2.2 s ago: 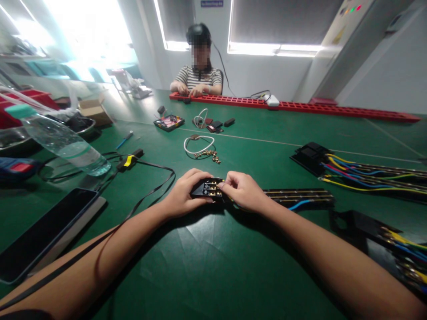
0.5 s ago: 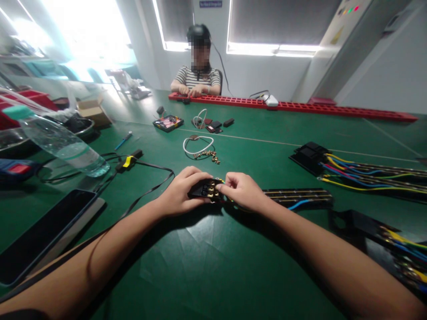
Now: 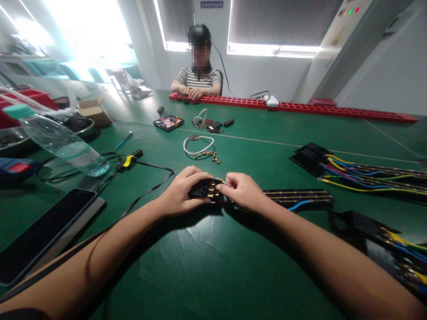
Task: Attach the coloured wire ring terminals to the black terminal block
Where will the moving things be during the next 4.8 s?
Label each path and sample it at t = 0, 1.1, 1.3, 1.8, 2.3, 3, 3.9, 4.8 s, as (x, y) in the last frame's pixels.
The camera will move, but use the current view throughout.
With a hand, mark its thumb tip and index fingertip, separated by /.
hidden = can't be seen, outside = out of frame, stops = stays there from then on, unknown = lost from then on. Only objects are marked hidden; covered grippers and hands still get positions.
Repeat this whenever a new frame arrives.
right hand: (218, 187)/(230, 191) (218, 186)/(229, 191) (218, 186)/(229, 191) (218, 186)/(227, 192) (219, 185)/(228, 192) (216, 201)/(224, 198) (215, 210)/(222, 206) (213, 206)/(222, 206)

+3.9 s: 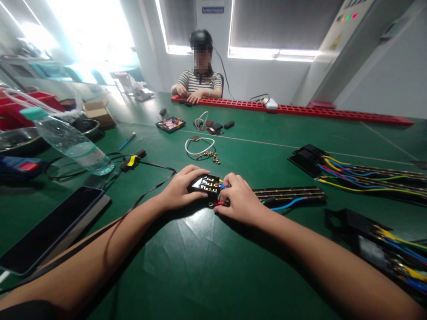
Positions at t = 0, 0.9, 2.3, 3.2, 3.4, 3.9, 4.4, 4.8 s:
left hand: (207, 194)/(210, 173) (207, 198)/(210, 179) (207, 197)/(216, 189) stops
right hand: (216, 208)/(222, 204) (213, 204)/(222, 204) (217, 196)/(223, 196) (223, 182)/(229, 191) stops

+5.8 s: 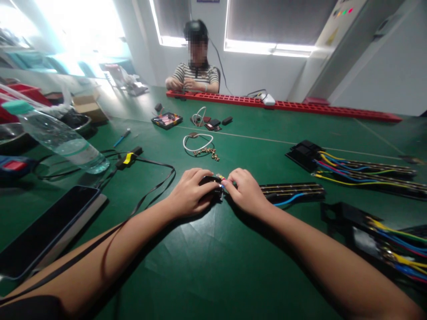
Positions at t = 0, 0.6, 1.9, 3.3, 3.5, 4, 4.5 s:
left hand: (210, 197)/(219, 185) (210, 195)/(220, 184) (209, 196)/(219, 184) (209, 195)/(219, 184) (209, 195)/(216, 182) (210, 190)/(208, 172) (188, 166)/(191, 166)

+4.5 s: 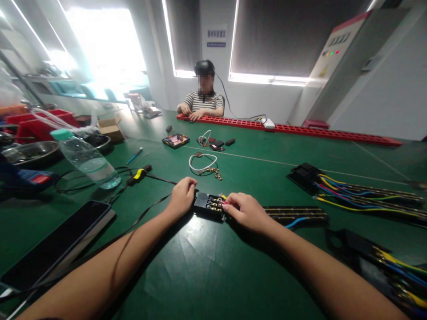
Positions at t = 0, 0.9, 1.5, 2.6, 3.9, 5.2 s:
left hand: (193, 185)/(195, 185) (194, 179)/(197, 177) (196, 181)/(203, 171) (197, 182)/(197, 182) stops

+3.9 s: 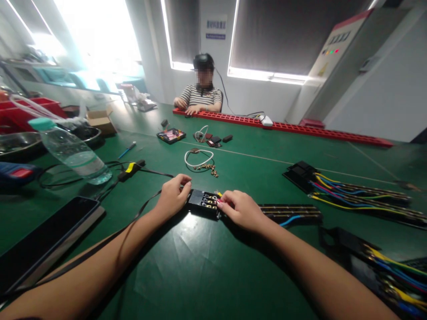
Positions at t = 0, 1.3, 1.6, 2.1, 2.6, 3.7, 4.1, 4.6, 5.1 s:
left hand: (190, 183)/(191, 181) (189, 181)/(190, 181) (188, 181)/(189, 181) (190, 180)/(189, 184) (193, 186)/(184, 187) (190, 182)/(184, 183) (185, 179)/(189, 176) (194, 187)/(192, 183) (197, 189)/(197, 188)

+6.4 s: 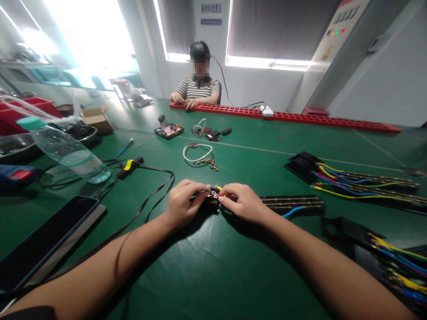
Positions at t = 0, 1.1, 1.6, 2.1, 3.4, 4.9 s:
left hand: (205, 193)/(208, 189) (209, 195)/(210, 194) (210, 195)/(212, 194) (208, 195)/(213, 192) (207, 201)/(209, 192) (210, 202)/(214, 192)

